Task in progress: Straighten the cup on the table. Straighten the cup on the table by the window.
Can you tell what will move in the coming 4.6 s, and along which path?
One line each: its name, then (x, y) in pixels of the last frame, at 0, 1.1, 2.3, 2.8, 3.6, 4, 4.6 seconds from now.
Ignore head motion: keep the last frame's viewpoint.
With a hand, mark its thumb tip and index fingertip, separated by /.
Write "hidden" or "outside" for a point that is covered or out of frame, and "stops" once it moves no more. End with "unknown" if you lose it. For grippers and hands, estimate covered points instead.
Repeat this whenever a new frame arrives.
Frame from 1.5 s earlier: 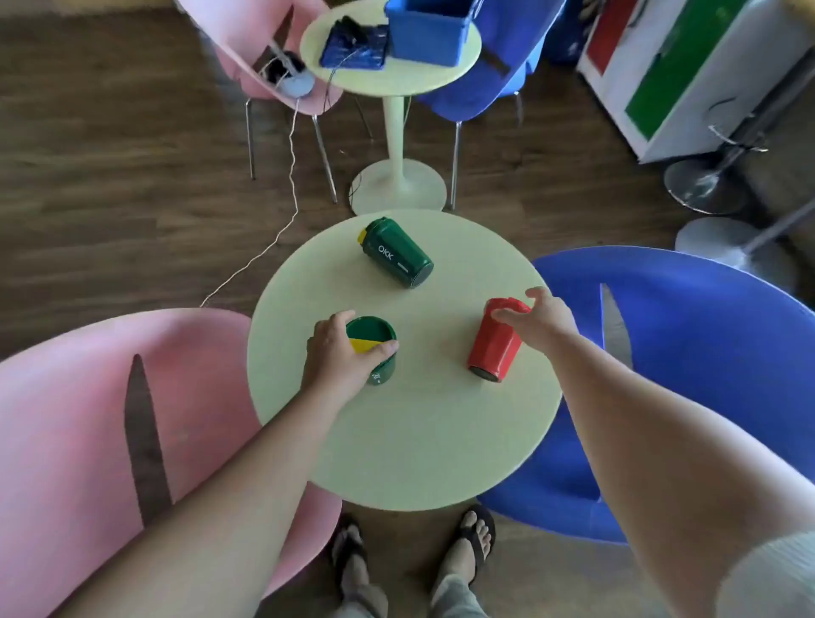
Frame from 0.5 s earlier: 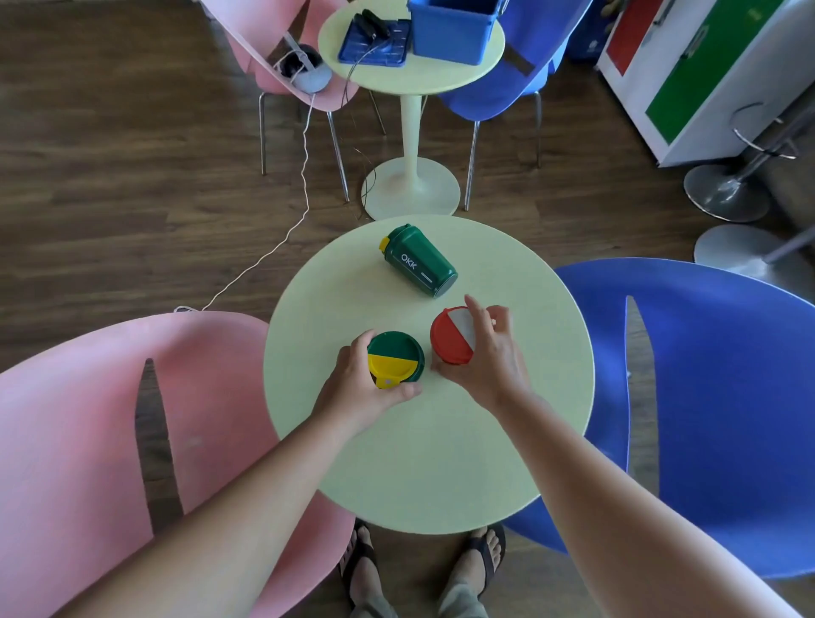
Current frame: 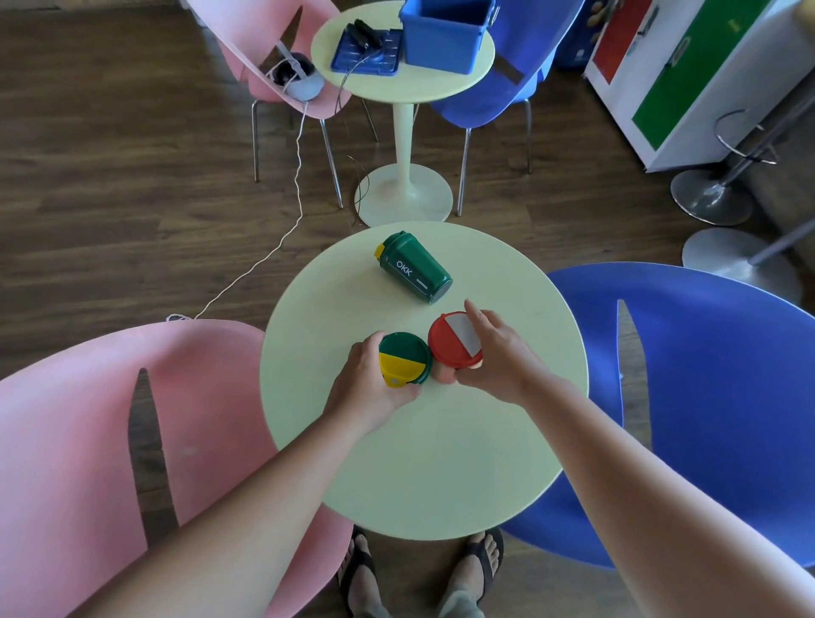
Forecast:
red cup with white lid flap: (455, 342) (450, 327) (451, 332) (451, 333) (455, 338) (460, 342) (509, 353)
green cup with yellow lid flap: (414, 266) (417, 264) (400, 295) (405, 310) stops
left hand: (418, 387)/(385, 332) (415, 240)/(386, 243) (390, 273)/(391, 272) (402, 289)/(414, 280) (424, 389)/(381, 344) (421, 383)/(380, 339) outside
right hand: (452, 373)/(470, 301) (444, 369)/(469, 299) (444, 370)/(471, 301) (443, 370)/(471, 302) (448, 367)/(461, 302) (454, 372)/(471, 298) outside

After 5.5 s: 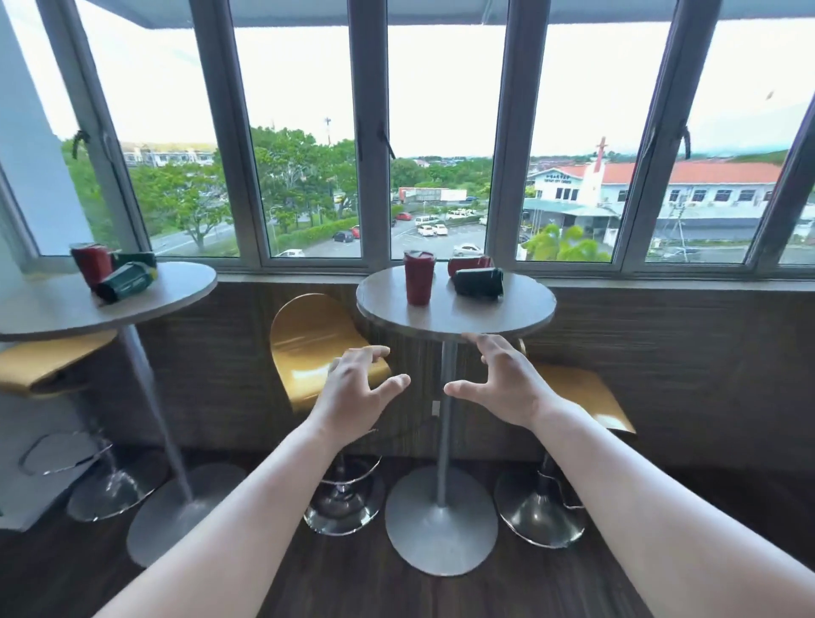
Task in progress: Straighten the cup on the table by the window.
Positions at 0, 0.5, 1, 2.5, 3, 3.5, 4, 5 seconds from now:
red cup with white lid flap: (419, 278) (419, 278) (420, 278) (435, 276) stops
green cup with yellow lid flap: hidden (422, 256) (422, 256) (422, 256) (422, 256) (422, 256) (422, 256) (428, 240)
left hand: (403, 377)/(388, 353) (428, 278)/(416, 263) (429, 268)/(421, 252) (448, 264)/(431, 250) (438, 250)/(431, 250) (442, 246)/(432, 250) (443, 246)/(434, 249) (433, 240)/(418, 231)
right hand: (446, 387)/(465, 332) (463, 295)/(480, 267) (487, 273)/(502, 259) (461, 254)/(464, 242) (478, 262)/(483, 255) (469, 250)/(470, 241) (474, 243)/(463, 244) (474, 244)/(464, 244)

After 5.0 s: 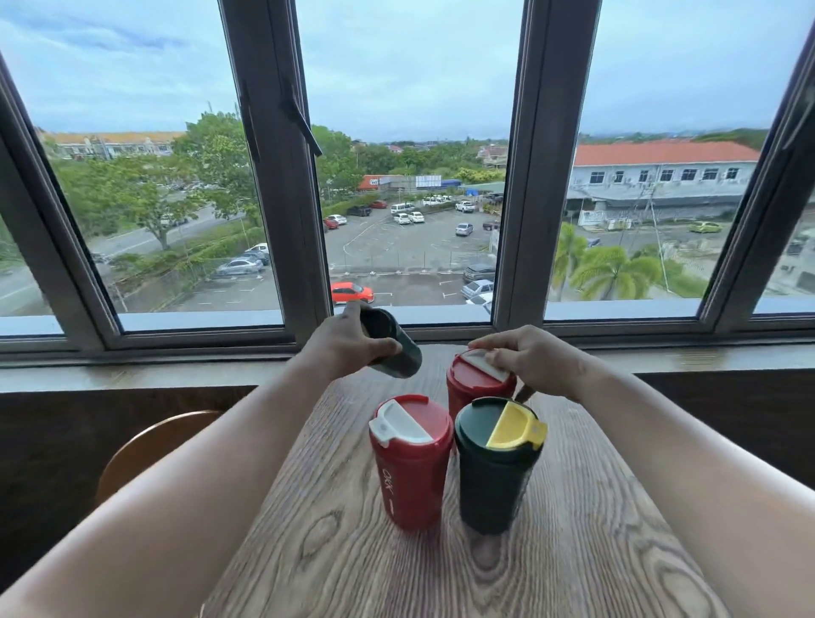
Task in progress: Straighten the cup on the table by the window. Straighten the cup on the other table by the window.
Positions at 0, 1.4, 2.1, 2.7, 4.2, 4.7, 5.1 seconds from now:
green cup with yellow lid flap: (388, 343) (412, 378) (411, 379) hidden hidden hidden hidden
left hand: (400, 345)/(367, 313) (403, 350)/(407, 357) (373, 321)/(365, 316) outside outside outside outside
right hand: (494, 355)/(470, 350) (497, 354)/(481, 361) (435, 330)/(438, 309) outside outside outside outside

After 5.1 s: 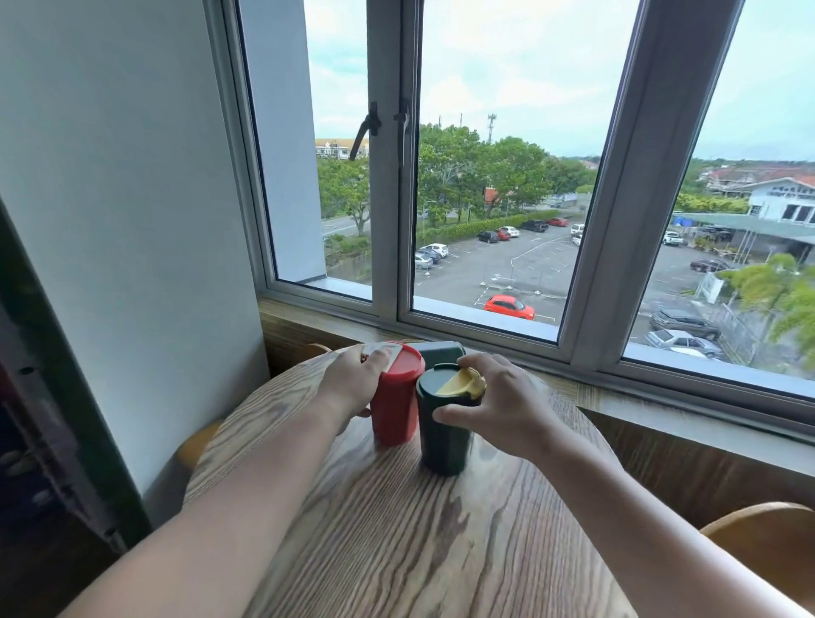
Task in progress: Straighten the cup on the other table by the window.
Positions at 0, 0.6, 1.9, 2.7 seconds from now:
red cup with white lid flap: (396, 396) (403, 391) (412, 384) (411, 386)
right hand: (438, 413)/(458, 360) (436, 341)/(437, 318) (458, 318)/(450, 330) (442, 335)/(437, 348)

